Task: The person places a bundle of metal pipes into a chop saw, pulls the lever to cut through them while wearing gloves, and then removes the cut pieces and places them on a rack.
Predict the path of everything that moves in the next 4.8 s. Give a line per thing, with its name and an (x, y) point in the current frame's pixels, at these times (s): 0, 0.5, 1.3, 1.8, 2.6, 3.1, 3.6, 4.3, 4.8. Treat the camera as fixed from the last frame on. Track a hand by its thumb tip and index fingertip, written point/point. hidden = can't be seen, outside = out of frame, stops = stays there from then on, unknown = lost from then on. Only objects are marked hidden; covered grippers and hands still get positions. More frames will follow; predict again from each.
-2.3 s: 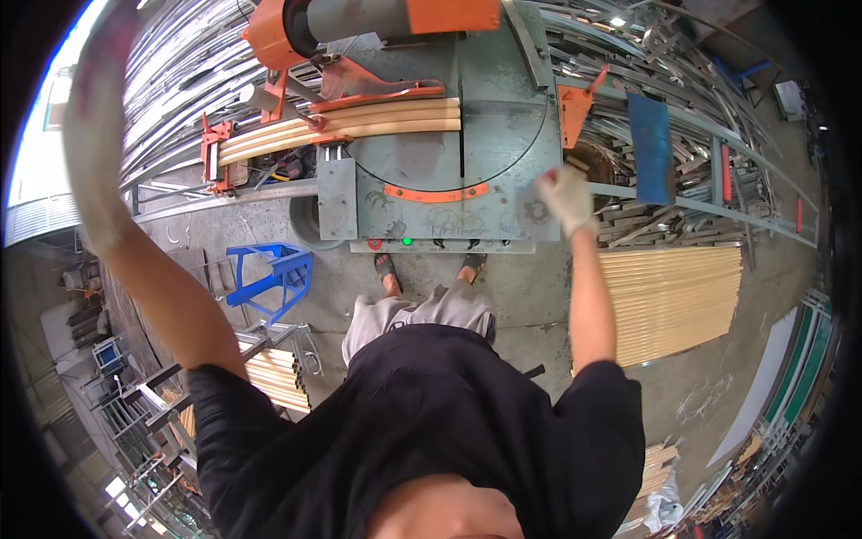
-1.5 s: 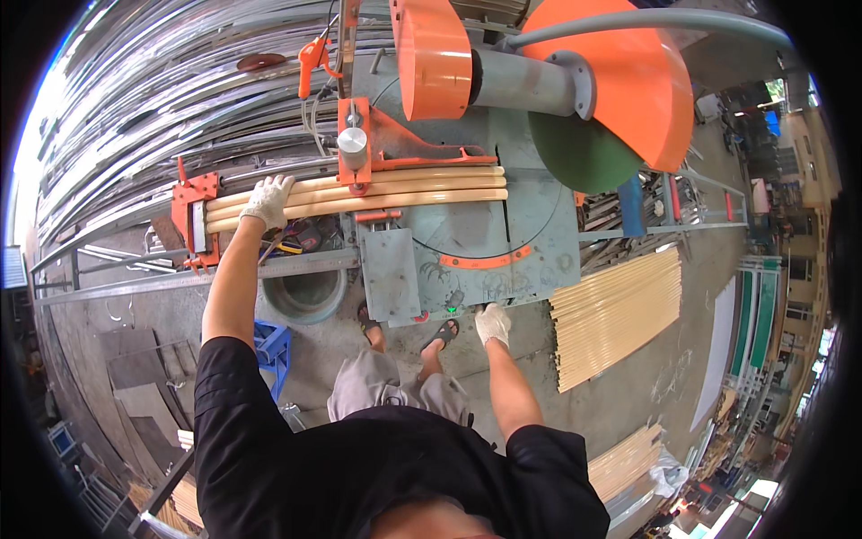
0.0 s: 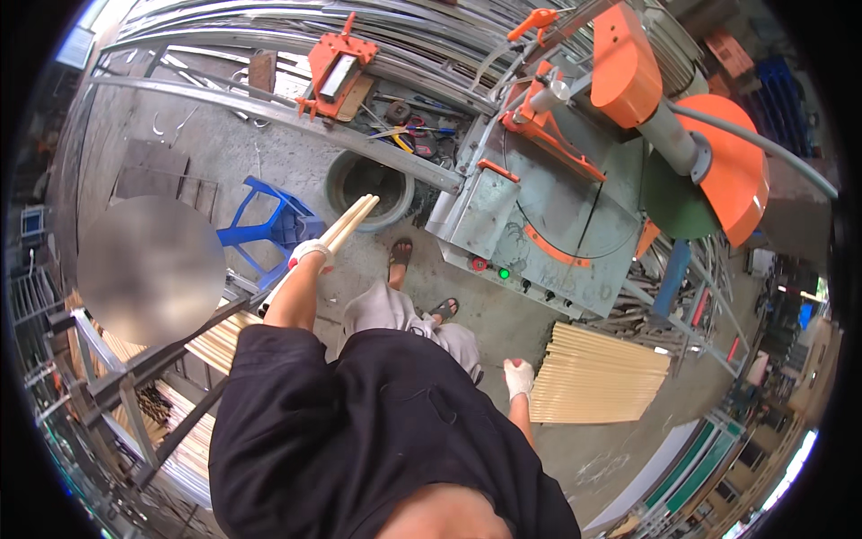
bundle of short beige metal pipes: (318, 253) (334, 357) (253, 392) (211, 343) (209, 346) (208, 349) (205, 350) hidden hidden
left hand: (329, 270)/(323, 260) (347, 397)/(335, 393) (281, 401)/(279, 408) (241, 357)/(238, 364) (235, 358)/(232, 367) (235, 358)/(224, 370) (249, 375)/(231, 369) (294, 359)/(292, 361) (402, 333)/(401, 332)
right hand: (506, 360)/(510, 364) (511, 351)/(515, 350) (447, 343)/(452, 344) (391, 359)/(408, 362) (368, 367)/(385, 372) (357, 375)/(365, 383) (372, 375)/(385, 379) (432, 408)/(435, 408) (465, 440)/(459, 440)

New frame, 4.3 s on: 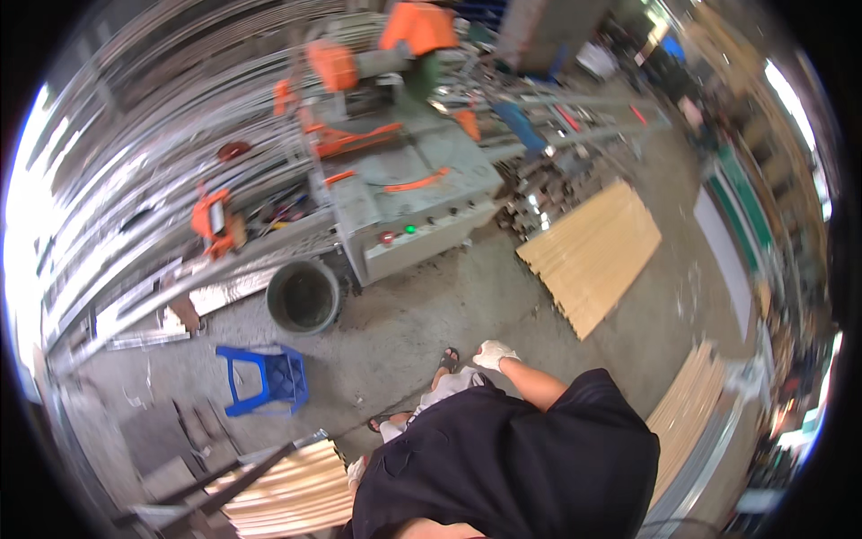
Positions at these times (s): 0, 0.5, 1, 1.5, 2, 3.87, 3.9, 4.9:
bundle of long beige metal pipes: hidden hidden hidden (583, 291) (577, 296) (650, 262) (651, 255) (476, 201)
left hand: (363, 453)/(364, 458) (396, 331)/(396, 335) (470, 256)/(469, 261) (486, 287)/(477, 293) (502, 289)/(492, 294) (661, 268)/(658, 267) (663, 263)/(660, 262) (164, 282)/(168, 243)
right hand: (478, 358)/(483, 359) (544, 364)/(541, 371) (550, 360)/(545, 367) (561, 325)/(557, 324) (556, 322)/(553, 322) (606, 379)/(607, 390) (623, 356)/(625, 365) (529, 189)/(525, 155)

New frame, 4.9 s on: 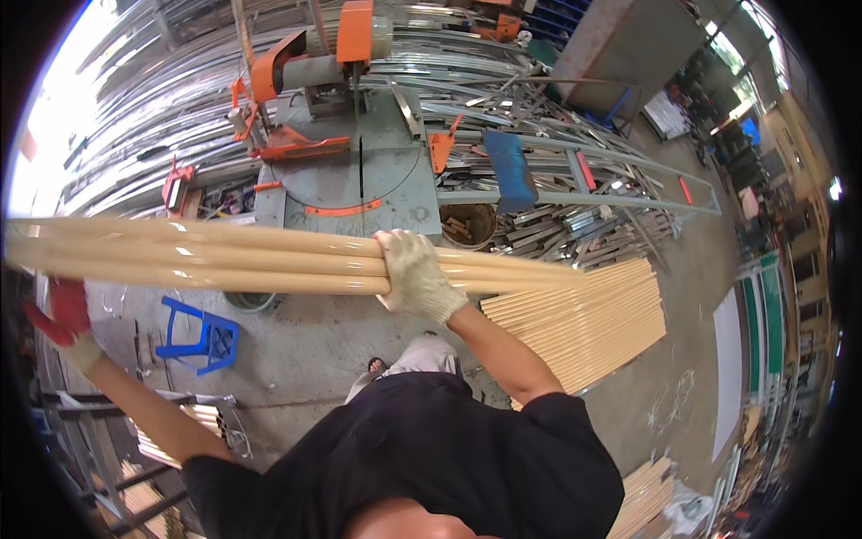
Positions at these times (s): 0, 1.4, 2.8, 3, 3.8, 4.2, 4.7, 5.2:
bundle of long beige metal pipes: (343, 264) (337, 192) (338, 194) (342, 190) (370, 163) stops
orange chop saw head with lever: (343, 47) (343, 47) (343, 47) (343, 47) (320, 76) (302, 100) (333, 110) (332, 112)
left hand: (58, 289)/(69, 257) (212, 183)/(219, 187) (206, 186)/(210, 187) (208, 186)/(212, 187) (198, 289)/(202, 292) (212, 242)/(219, 232) (280, 205)/(299, 175) (276, 216)/(297, 189)
right hand: (382, 279)/(384, 233) (356, 183)/(371, 162) (373, 276)/(379, 274) (362, 240)/(374, 248) unknown

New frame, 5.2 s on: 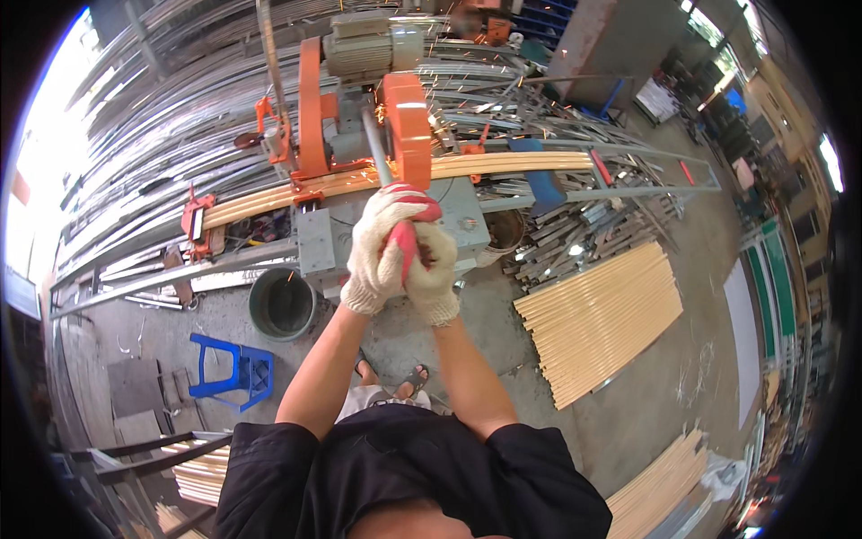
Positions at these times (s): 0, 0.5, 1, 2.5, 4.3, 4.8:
orange chop saw head with lever: (400, 131) (371, 130) (357, 145) (367, 147) (375, 74) (375, 74)
left hand: (414, 239)/(422, 210) (417, 239)/(426, 219) (421, 247)/(428, 228) (418, 276)/(430, 252) (260, 219)/(262, 199) (263, 219)/(268, 197)
right hand: (393, 245)/(393, 235) (412, 239)/(408, 232) (439, 243)/(439, 221) (423, 273)/(423, 257) outside (400, 284)/(412, 290)

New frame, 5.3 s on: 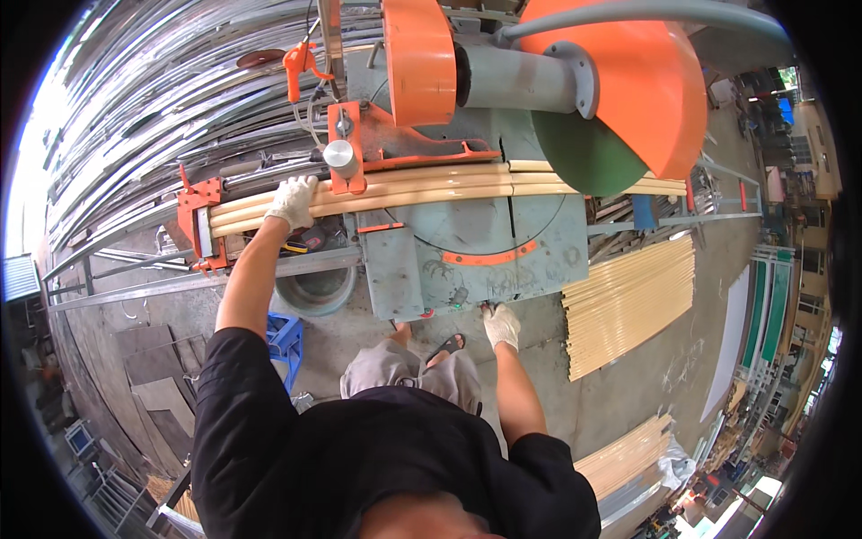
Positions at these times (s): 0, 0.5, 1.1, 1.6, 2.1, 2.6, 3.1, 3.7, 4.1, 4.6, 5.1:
bundle of short beige metal pipes: (361, 189) (344, 247) (307, 423) (372, 473) (395, 504) (300, 479) (269, 467) (271, 470) (269, 470) hidden hidden
left hand: (308, 218)/(311, 187) (287, 278)/(285, 258) (323, 422)/(308, 415) (388, 471)/(373, 469) (425, 503)/(420, 510) (303, 470)/(301, 479) (291, 460)/(291, 472) (292, 460)/(294, 475) (293, 461)/(282, 462) (306, 465)/(299, 468) (401, 406)/(398, 394)
right hand: (486, 308)/(495, 312) (503, 361)/(511, 359) (513, 358)/(519, 353) (515, 348)/(518, 348) (467, 351)/(471, 348) (432, 401)/(442, 394) (399, 440)/(407, 434) (404, 428)/(411, 417) (404, 426)/(410, 411) (432, 420)/(442, 411) (505, 407)/(508, 411)

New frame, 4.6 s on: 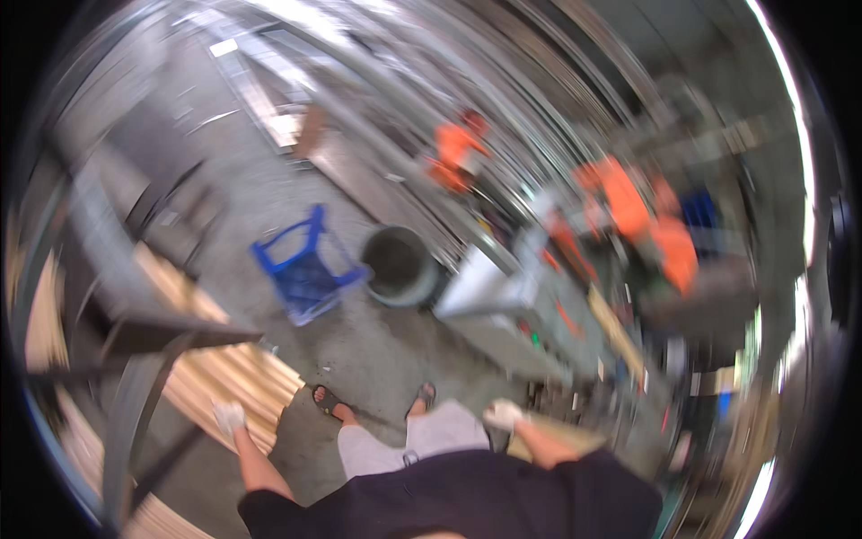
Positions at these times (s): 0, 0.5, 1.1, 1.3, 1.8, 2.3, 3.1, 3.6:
bundle of long beige metal pipes: (617, 334) (617, 334) (617, 319) (610, 312) (580, 260) (545, 215) (539, 211) (535, 210)
left hand: (226, 408)/(210, 406) (475, 373)/(476, 364) (586, 306)/(593, 294) (579, 303)/(582, 295) (526, 247)/(533, 233) (484, 194)/(494, 184) (500, 211)/(507, 189) (504, 195)/(497, 191)
right hand: (482, 404)/(484, 406) (505, 441)/(503, 447) (513, 459)/(506, 463) (519, 448)/(512, 453) (508, 418)/(502, 424) (515, 404)/(513, 408) (508, 383)/(506, 387) (513, 375)/(510, 379)

